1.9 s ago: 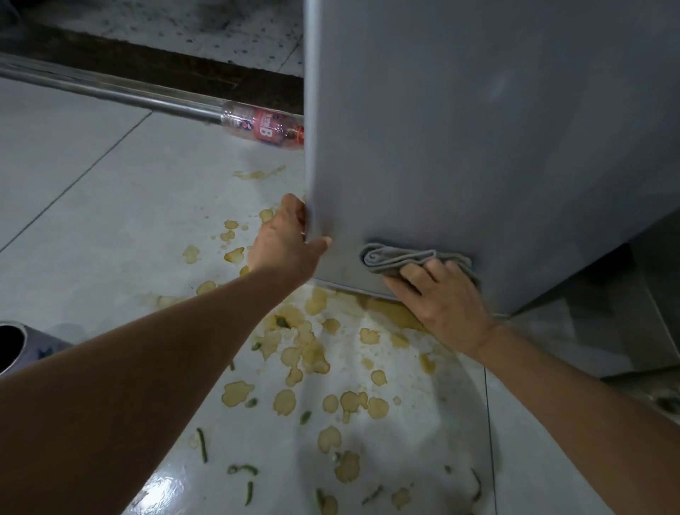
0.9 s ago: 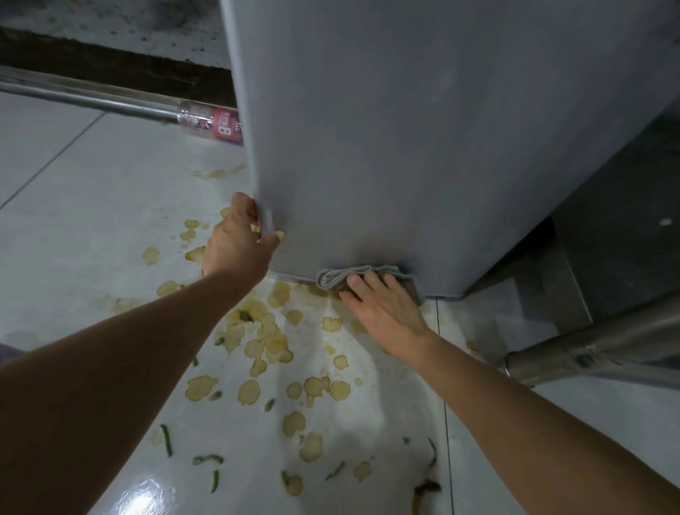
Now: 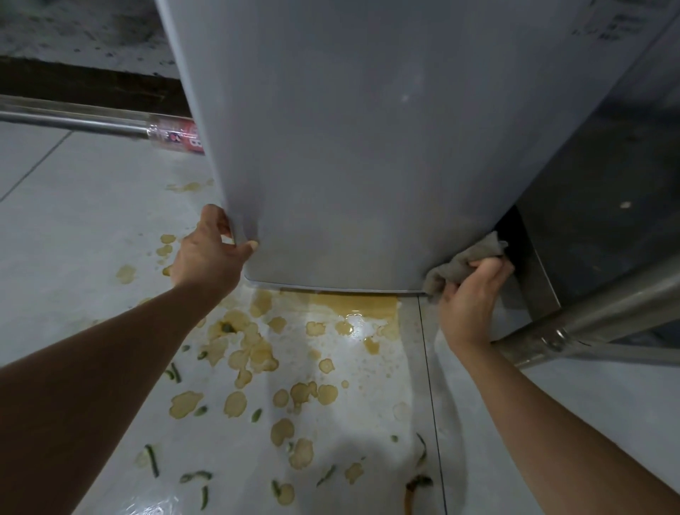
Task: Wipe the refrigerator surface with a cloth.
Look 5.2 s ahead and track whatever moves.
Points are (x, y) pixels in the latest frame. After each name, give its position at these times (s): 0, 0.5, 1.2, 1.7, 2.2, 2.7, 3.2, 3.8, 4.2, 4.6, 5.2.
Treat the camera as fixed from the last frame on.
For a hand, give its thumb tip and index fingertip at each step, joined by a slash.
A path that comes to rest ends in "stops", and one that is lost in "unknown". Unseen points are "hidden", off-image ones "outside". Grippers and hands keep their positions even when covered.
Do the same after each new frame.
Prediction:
gray cloth: (463, 265) (433, 297) (292, 290) (235, 283) (413, 297) (445, 290) (442, 291) (488, 225) (539, 162) (656, 15) outside
left hand: (257, 237)/(233, 224) (255, 237)/(231, 225) (227, 247)/(231, 227) (203, 250)/(221, 225) (302, 232)/(315, 198) (390, 234)/(434, 213) (386, 223)/(425, 205) (415, 217)/(467, 180) (476, 117)/(569, 48) (504, 40)/outside unknown
right hand: (454, 279)/(470, 262) (437, 295)/(456, 294) (297, 290)/(312, 285) (227, 291)/(249, 272) (417, 310)/(418, 276) (444, 300)/(461, 273) (445, 283)/(445, 269) (496, 218)/(507, 192) (543, 150)/(583, 116) outside outside

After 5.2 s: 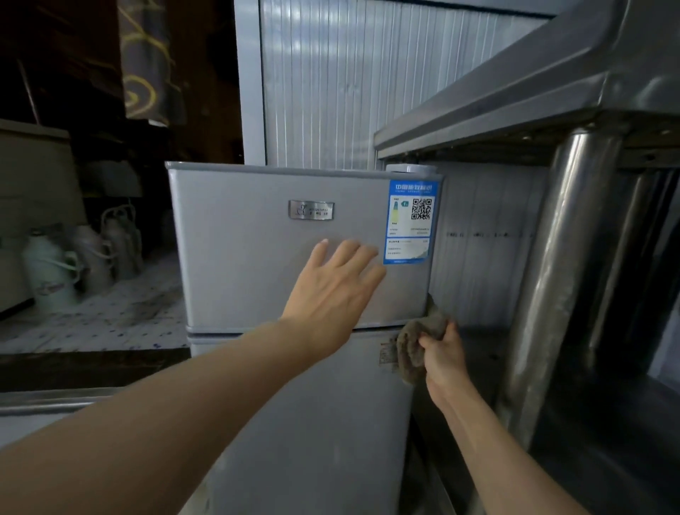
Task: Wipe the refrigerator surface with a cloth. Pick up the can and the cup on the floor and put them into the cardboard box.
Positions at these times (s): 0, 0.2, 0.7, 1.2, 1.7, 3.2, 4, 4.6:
gray cloth: (418, 342) (422, 335) (429, 277) (436, 201) (405, 202) (240, 121) (246, 131) (246, 131)
left hand: (348, 294)/(382, 259) (340, 254)/(382, 204) (329, 238)/(365, 164) (327, 241)/(365, 164) (308, 236)/(341, 165) (130, 60)/(142, 42) unknown
right hand: (419, 334)/(428, 310) (421, 333)/(426, 306) (428, 270)/(435, 245) (436, 202)/(450, 172) (406, 197)/(419, 157) (221, 113)/(261, 112) outside unknown

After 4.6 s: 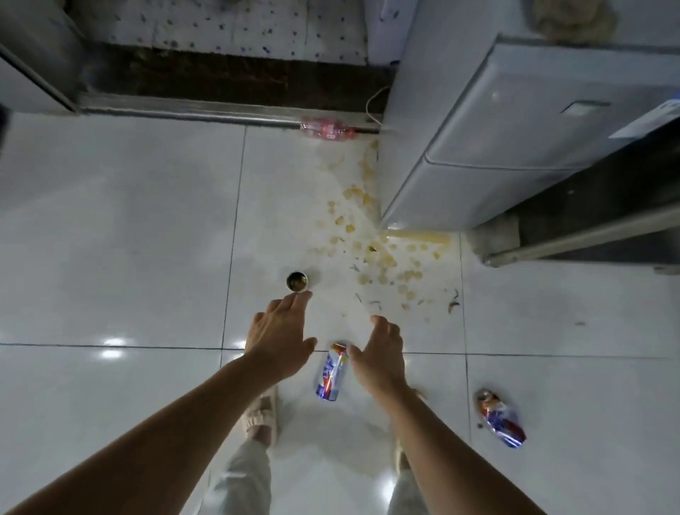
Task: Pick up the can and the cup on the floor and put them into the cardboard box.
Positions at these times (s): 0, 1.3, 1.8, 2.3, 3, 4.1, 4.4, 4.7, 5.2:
intact blue and silver beer can: (333, 371) (332, 363) (324, 310) (337, 323) (466, 390) hidden hidden hidden hidden
white cup with dark interior: (297, 281) (297, 281) (297, 281) (304, 293) (390, 340) hidden hidden hidden hidden
left hand: (318, 334)/(309, 284) (301, 341)/(305, 317) (300, 297)/(304, 264) (301, 302)/(308, 279) (380, 357)/(403, 300) unknown
right hand: (352, 341)/(372, 317) (321, 358)/(344, 357) (313, 305)/(335, 305) (328, 318)/(350, 319) (446, 386)/(490, 380) unknown

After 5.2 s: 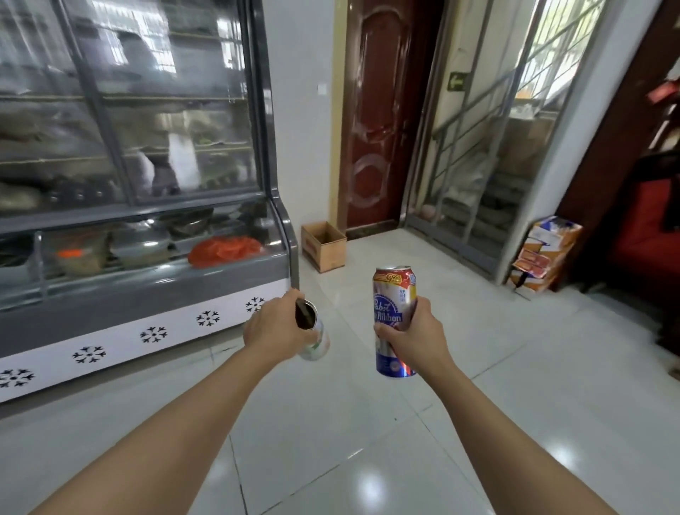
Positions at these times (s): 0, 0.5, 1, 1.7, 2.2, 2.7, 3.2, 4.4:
intact blue and silver beer can: (395, 321) (431, 234) (432, 184) (403, 161) (378, 154) (351, 164) (341, 190) (329, 257)
white cup with dark interior: (310, 328) (382, 231) (396, 186) (379, 159) (360, 155) (336, 164) (327, 185) (325, 254)
left hand: (317, 326)/(305, 300) (387, 231)/(378, 216) (398, 189)/(387, 178) (379, 162)/(372, 155) (360, 158)/(352, 153) (337, 165)/(330, 161) (329, 184)/(322, 183) (326, 252)/(321, 250)
right hand: (375, 326)/(402, 307) (418, 239)/(434, 229) (421, 191)/(431, 184) (395, 165)/(402, 161) (372, 158)/(377, 154) (347, 167)/(350, 163) (337, 188)/(341, 188) (327, 253)/(332, 253)

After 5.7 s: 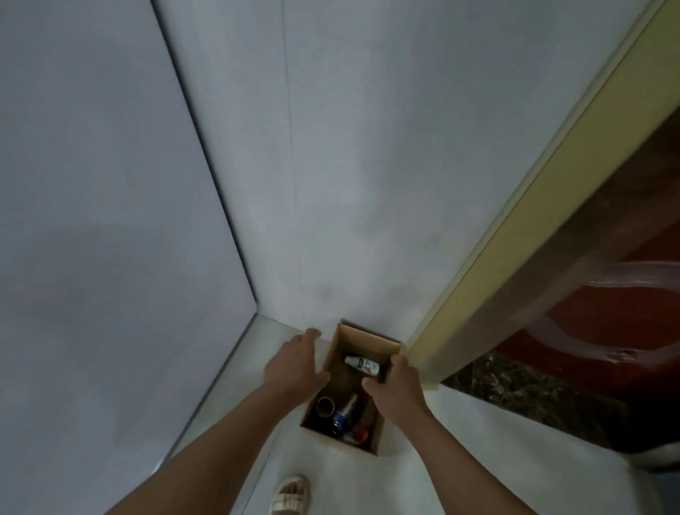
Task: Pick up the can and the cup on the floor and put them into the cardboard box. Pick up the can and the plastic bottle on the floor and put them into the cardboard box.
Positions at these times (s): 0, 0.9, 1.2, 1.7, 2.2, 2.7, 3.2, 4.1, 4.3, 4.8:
left hand: (331, 370)/(319, 326) outside unknown
right hand: (364, 375)/(389, 353) outside unknown

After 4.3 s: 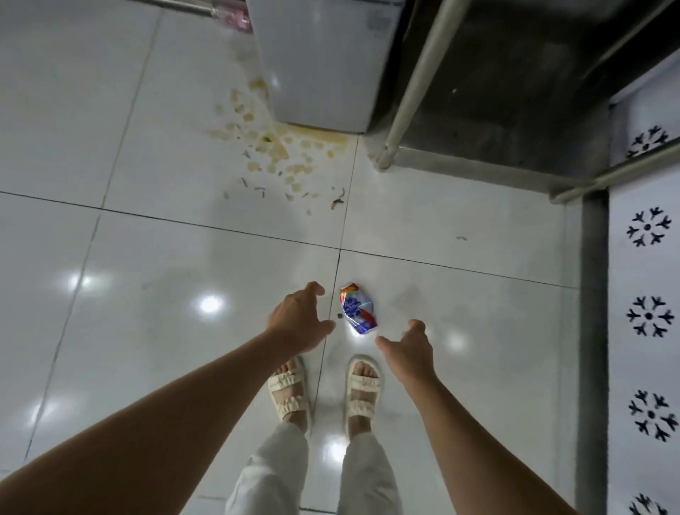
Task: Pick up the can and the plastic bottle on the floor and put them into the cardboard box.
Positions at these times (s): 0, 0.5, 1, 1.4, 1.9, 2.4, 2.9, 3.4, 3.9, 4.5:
dented blue and silver beer can: (358, 308) (358, 308) (354, 310) (345, 288) (226, 183) outside outside outside outside outside
left hand: (336, 320)/(323, 288) (341, 303)/(330, 286) (332, 302)/(323, 286) (307, 284)/(296, 268) (110, 201)/(87, 175) outside outside outside outside outside
right hand: (379, 337)/(406, 321) (356, 313)/(372, 303) (359, 306)/(370, 299) (346, 285)/(351, 281) (222, 178)/(236, 170) outside outside outside outside outside

